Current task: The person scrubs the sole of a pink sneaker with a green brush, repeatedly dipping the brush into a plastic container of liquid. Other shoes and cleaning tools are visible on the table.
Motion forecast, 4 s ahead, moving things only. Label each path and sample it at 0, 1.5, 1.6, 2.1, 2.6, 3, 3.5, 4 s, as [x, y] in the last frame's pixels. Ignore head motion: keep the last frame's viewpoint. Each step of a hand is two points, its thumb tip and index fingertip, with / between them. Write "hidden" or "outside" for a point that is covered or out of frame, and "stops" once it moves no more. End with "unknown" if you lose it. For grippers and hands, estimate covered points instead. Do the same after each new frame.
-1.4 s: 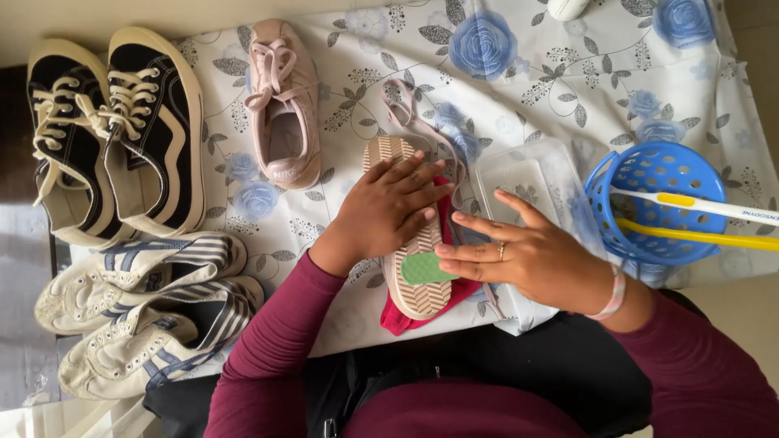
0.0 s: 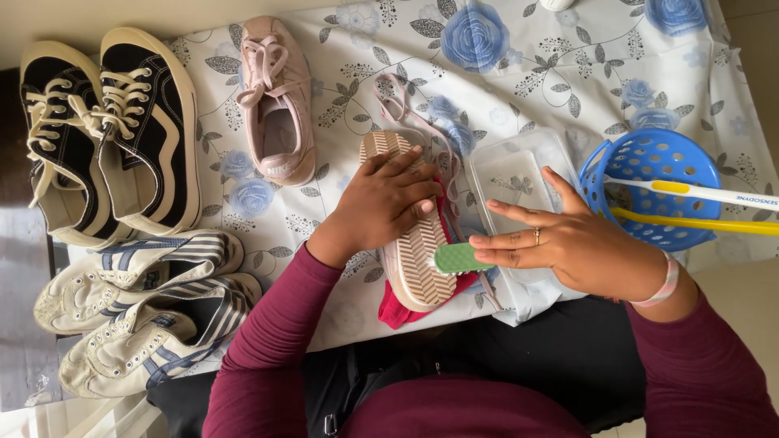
green scrub brush: [465, 257] [431, 273] [449, 269] [439, 276] [459, 277] [447, 282] [449, 289] [453, 289]
left hand: [430, 205]/[441, 193] [428, 206]/[443, 174] [428, 208]/[442, 174] [444, 215]/[447, 173] [443, 218]/[444, 179] stops
right hand: [550, 237]/[476, 259] [508, 243]/[442, 271] [527, 244]/[463, 270] [510, 249]/[451, 274] [540, 258]/[473, 280] [520, 252]/[459, 281] [523, 261]/[463, 290] [528, 259]/[469, 289]

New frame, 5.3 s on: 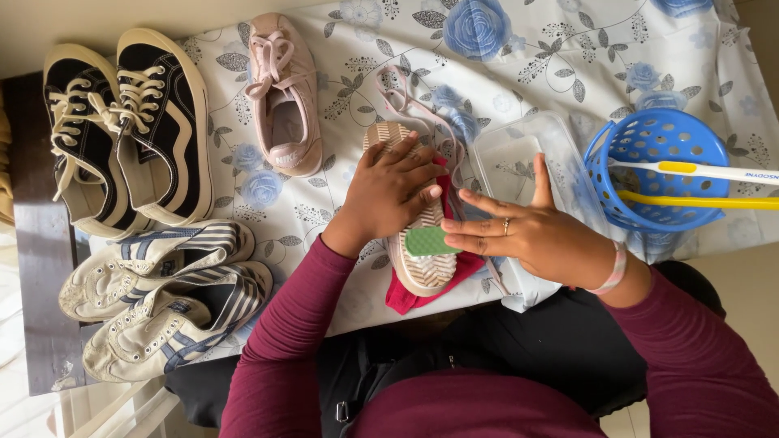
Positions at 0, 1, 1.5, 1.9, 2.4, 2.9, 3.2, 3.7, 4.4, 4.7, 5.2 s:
green scrub brush: [435, 241] [448, 233] [446, 264] [447, 238] [423, 249] [432, 260] [431, 241] [442, 235] [429, 241] [444, 264] [449, 265]
right hand: [508, 229]/[449, 245] [525, 224]/[462, 234] [502, 251]/[461, 261] [515, 230]/[461, 238] [469, 253]/[433, 245] [493, 247]/[446, 254] [498, 234]/[447, 242] [519, 231]/[461, 235] [494, 243]/[448, 245] [527, 253]/[464, 266] [532, 252]/[467, 268]

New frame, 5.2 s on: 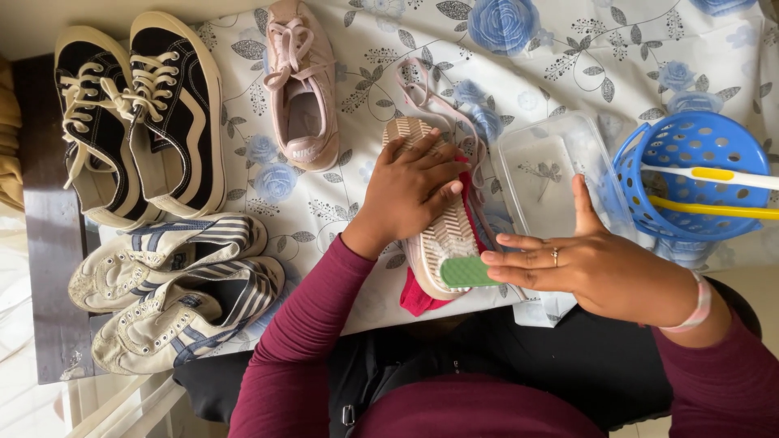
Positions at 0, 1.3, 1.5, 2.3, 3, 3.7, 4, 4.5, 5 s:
green scrub brush: [471, 271] [462, 233] [458, 253] [470, 263] [465, 247] [479, 244] [451, 245] [470, 224] [487, 239]
right hand: [559, 260]/[490, 276] [540, 234]/[485, 236] [531, 258]/[479, 255] [532, 257]/[490, 263] [527, 238]/[481, 249] [576, 228]/[497, 245] [518, 227]/[467, 246] [551, 208]/[492, 224] [580, 215]/[506, 240]

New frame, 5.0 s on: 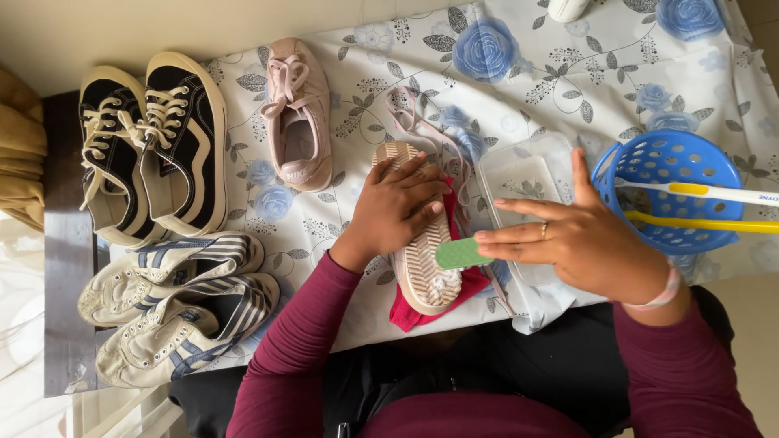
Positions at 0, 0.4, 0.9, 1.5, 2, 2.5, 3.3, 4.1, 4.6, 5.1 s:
green scrub brush: [465, 252] [462, 262] [466, 263] [455, 268] [462, 271] [457, 281] [466, 278] [467, 286] [464, 241] [465, 239]
right hand: [554, 228]/[481, 252] [551, 237]/[479, 261] [560, 241]/[486, 262] [518, 251]/[473, 266] [542, 241]/[480, 268] [511, 269]/[474, 275] [526, 252]/[482, 272] [530, 249]/[484, 277] [550, 244]/[486, 243] [549, 249]/[486, 243]

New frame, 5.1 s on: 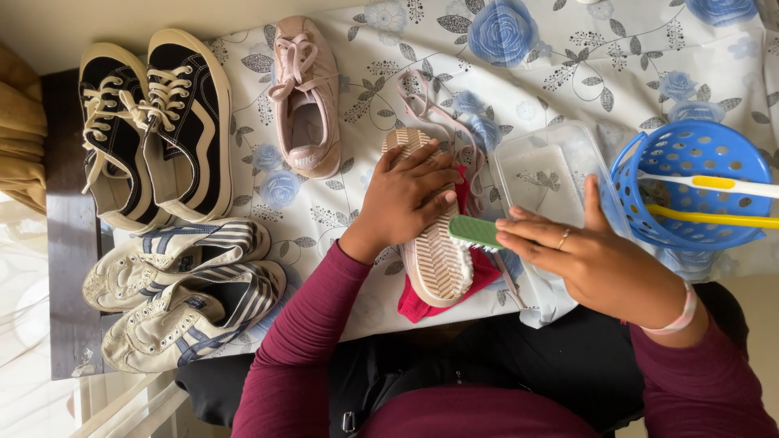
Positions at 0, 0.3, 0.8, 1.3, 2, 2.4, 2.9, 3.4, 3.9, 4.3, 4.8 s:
green scrub brush: [480, 231] [478, 278] [475, 277] [475, 273] [473, 290] [472, 287] [478, 271] [478, 282] [483, 290] [472, 277] [464, 259]
right hand: [568, 243]/[502, 236] [574, 293]/[503, 287] [564, 289]/[500, 283] [565, 287]/[499, 282] [564, 301]/[499, 299] [551, 296]/[499, 291] [569, 282]/[502, 279] [568, 294]/[503, 288] [576, 303]/[510, 300] [557, 290]/[499, 282] [553, 265]/[487, 266]

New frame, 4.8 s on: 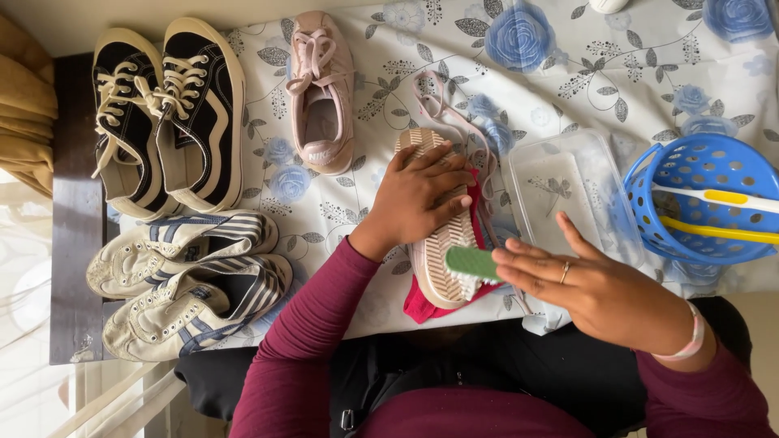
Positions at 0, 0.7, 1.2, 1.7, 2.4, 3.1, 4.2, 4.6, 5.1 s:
green scrub brush: [476, 263] [478, 256] [475, 272] [475, 273] [477, 239] [469, 273] [472, 269] [459, 267] [460, 276]
right hand: [564, 273]/[499, 271] [555, 268]/[502, 263] [557, 282]/[498, 286] [537, 306]/[496, 292] [561, 255]/[494, 253] [554, 288]/[490, 292] [564, 287]/[494, 289] [521, 295]/[477, 288] [523, 300]/[481, 295]

